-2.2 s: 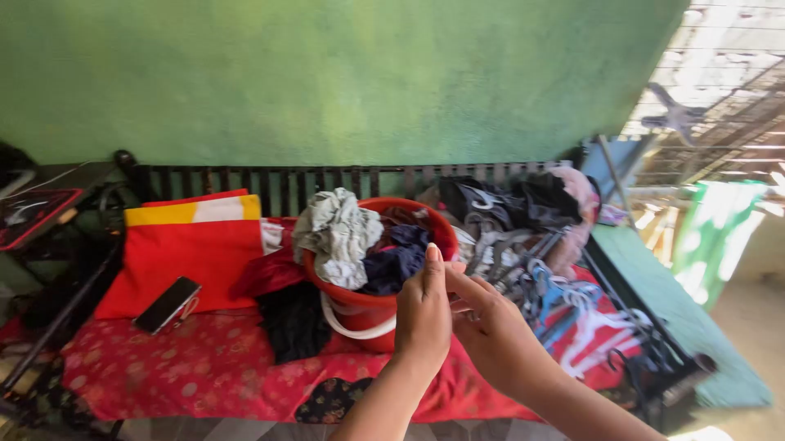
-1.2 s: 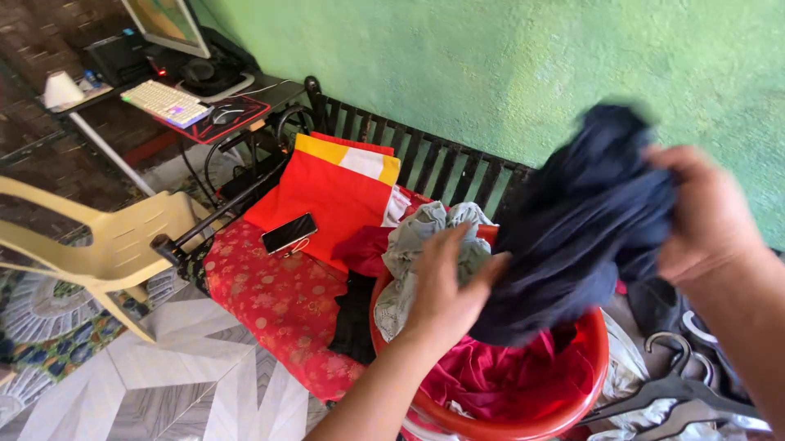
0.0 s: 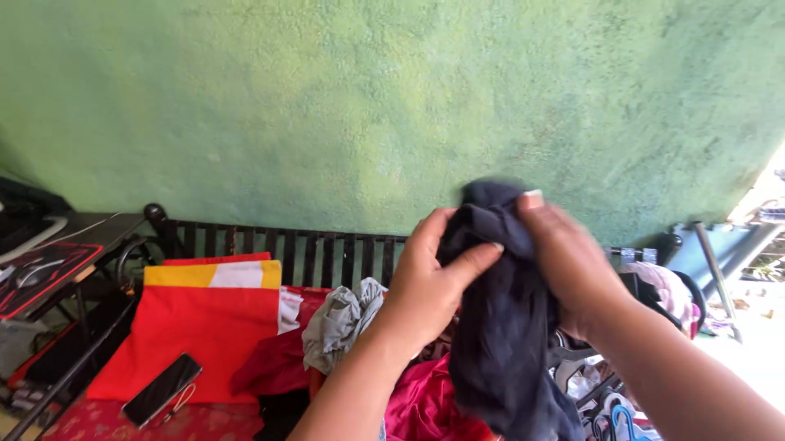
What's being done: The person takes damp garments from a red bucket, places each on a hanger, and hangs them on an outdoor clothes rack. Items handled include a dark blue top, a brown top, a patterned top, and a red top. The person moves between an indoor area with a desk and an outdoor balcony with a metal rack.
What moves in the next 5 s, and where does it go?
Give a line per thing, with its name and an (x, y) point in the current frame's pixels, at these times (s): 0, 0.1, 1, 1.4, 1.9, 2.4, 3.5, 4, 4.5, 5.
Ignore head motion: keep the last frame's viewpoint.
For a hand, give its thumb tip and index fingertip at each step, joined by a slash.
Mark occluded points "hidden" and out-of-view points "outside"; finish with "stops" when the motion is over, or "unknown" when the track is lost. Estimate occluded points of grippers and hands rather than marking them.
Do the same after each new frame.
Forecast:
dark navy shorts: (503, 318) (487, 323) (403, 262) (369, 299) (336, 354) (197, 434) outside (144, 419) (396, 323) (486, 305)
left hand: (501, 252)/(483, 215) (495, 235)/(481, 221) (351, 98)/(334, 122) (245, 247)/(264, 235) (323, 204)/(317, 218) outside outside outside (348, 211)/(343, 188) (493, 204)/(483, 184)
right hand: (539, 188)/(511, 197) (517, 201)/(496, 215) (432, 247)/(450, 217) (413, 180)/(403, 193) (332, 211)/(306, 211) (243, 395)/(241, 397) (103, 406)/(77, 381) (300, 330)/(274, 294) (477, 284)/(463, 273) (542, 365)/(539, 365)

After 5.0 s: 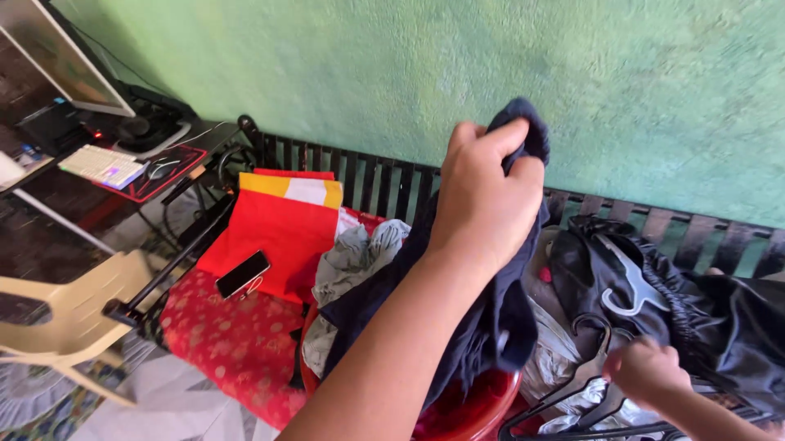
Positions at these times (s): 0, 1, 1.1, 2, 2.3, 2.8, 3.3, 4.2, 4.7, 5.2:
dark navy shorts: (491, 300) (473, 285) (459, 281) (209, 311) (66, 388) outside outside outside (112, 403) (32, 429)
black plastic hanger: (626, 394) (657, 276) (722, 241) (236, 186) outside outside outside outside outside outside
left hand: (527, 159)/(525, 122) (458, 151)/(463, 132) (423, 139)/(427, 119) outside outside outside outside outside outside outside
right hand: (610, 369)/(608, 366) (650, 277)/(645, 258) (689, 244)/(687, 239) (274, 198)/(281, 201) outside/(7, 245) outside (33, 216)/(107, 196) (4, 215)/(56, 217) (18, 261)/(77, 230) outside/(38, 270)

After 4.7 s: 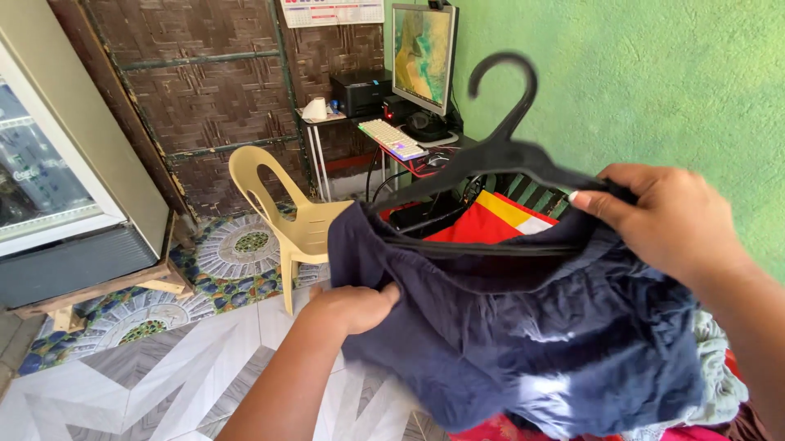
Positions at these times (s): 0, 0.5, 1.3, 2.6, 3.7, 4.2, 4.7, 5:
dark navy shorts: (527, 325) (483, 308) outside hidden hidden hidden hidden hidden
black plastic hanger: (500, 159) (468, 175) outside hidden hidden hidden hidden hidden
left hand: (397, 286)/(372, 293) (399, 194)/(365, 161) outside unknown
right hand: (579, 199)/(602, 196) (546, 212)/(563, 209) outside unknown

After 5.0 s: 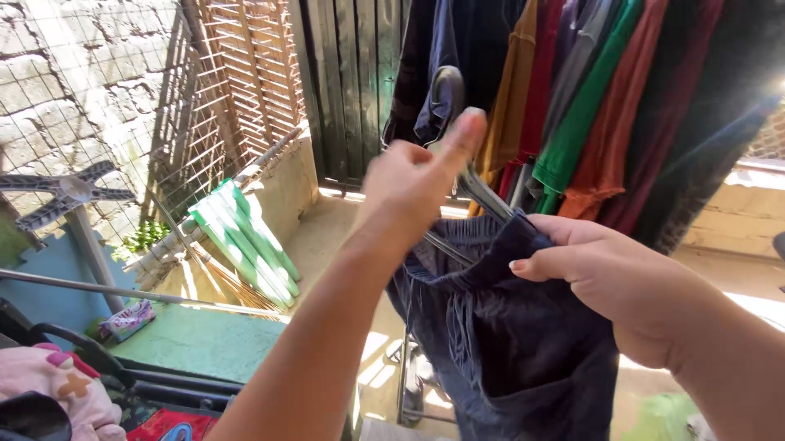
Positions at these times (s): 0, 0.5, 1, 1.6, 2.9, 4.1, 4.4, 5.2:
dark navy shorts: (515, 337) (436, 239) (402, 203) (485, 202) (482, 214) (499, 127) (509, 93) (477, 95)
black plastic hanger: (464, 172) (380, 112) (466, 114) (493, 100) (512, 121) (523, 10) outside outside
left hand: (477, 135)/(422, 161) (418, 126)/(383, 117) (455, 126)/(453, 136) (503, 109)/(495, 115) (508, 140)/(506, 138) (505, 71)/(535, 102) (499, 66)/(525, 85) (485, 105)/(489, 112)
right hand: (515, 270)/(493, 255) (459, 111)/(439, 133) (487, 58)/(475, 66) (504, 106)/(493, 112) (584, 20)/outside (527, 42)/(521, 42) outside (482, 9)/outside

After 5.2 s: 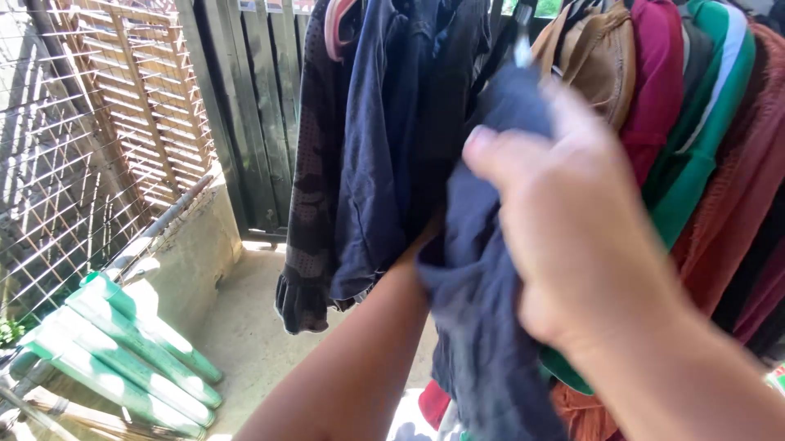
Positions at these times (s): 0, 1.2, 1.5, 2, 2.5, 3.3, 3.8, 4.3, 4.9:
dark navy shorts: (485, 282) (484, 390) (514, 323) (532, 205) (532, 179) (498, 177) (487, 210) (487, 210) hidden
black plastic hanger: (521, 49) (537, 192) (568, 103) outside outside outside hidden hidden hidden
left hand: (452, 197)/(455, 200) (464, 251)/(441, 228) (461, 227)/(451, 221) (459, 228)/(444, 230) (455, 216)/(438, 213) (451, 242)/(444, 223) (447, 276)/(438, 274) (379, 426)/(387, 417) outside
right hand: (488, 123)/(500, 81) (511, 323)/(539, 252) (557, 192)/(580, 131) outside outside (503, 19)/outside (456, 252)/(484, 188) outside/(375, 424) unknown

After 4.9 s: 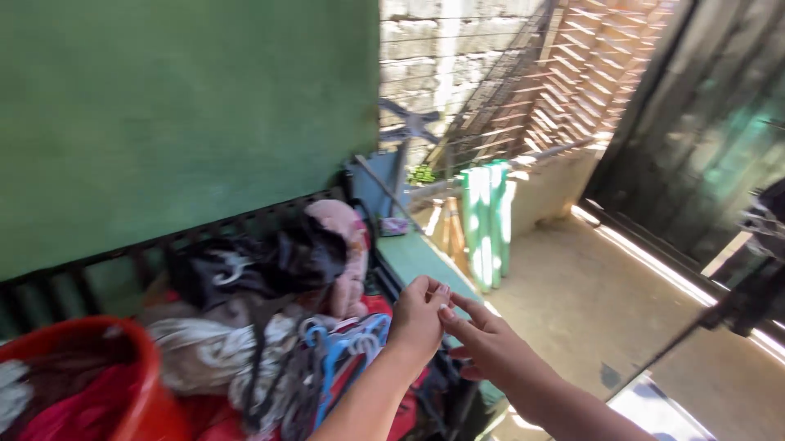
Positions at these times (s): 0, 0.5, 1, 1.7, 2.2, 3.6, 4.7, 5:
pale grey-green garment: (10, 392) (10, 392) outside outside outside hidden hidden hidden
brown shorts: (64, 370) (64, 370) (64, 370) (60, 372) hidden hidden hidden outside
left hand: (444, 286)/(448, 298) (153, 312)/(137, 316) outside outside outside unknown
right hand: (440, 307)/(444, 297) (138, 358)/(156, 325) (48, 383)/(46, 372) (64, 318)/(75, 312) unknown

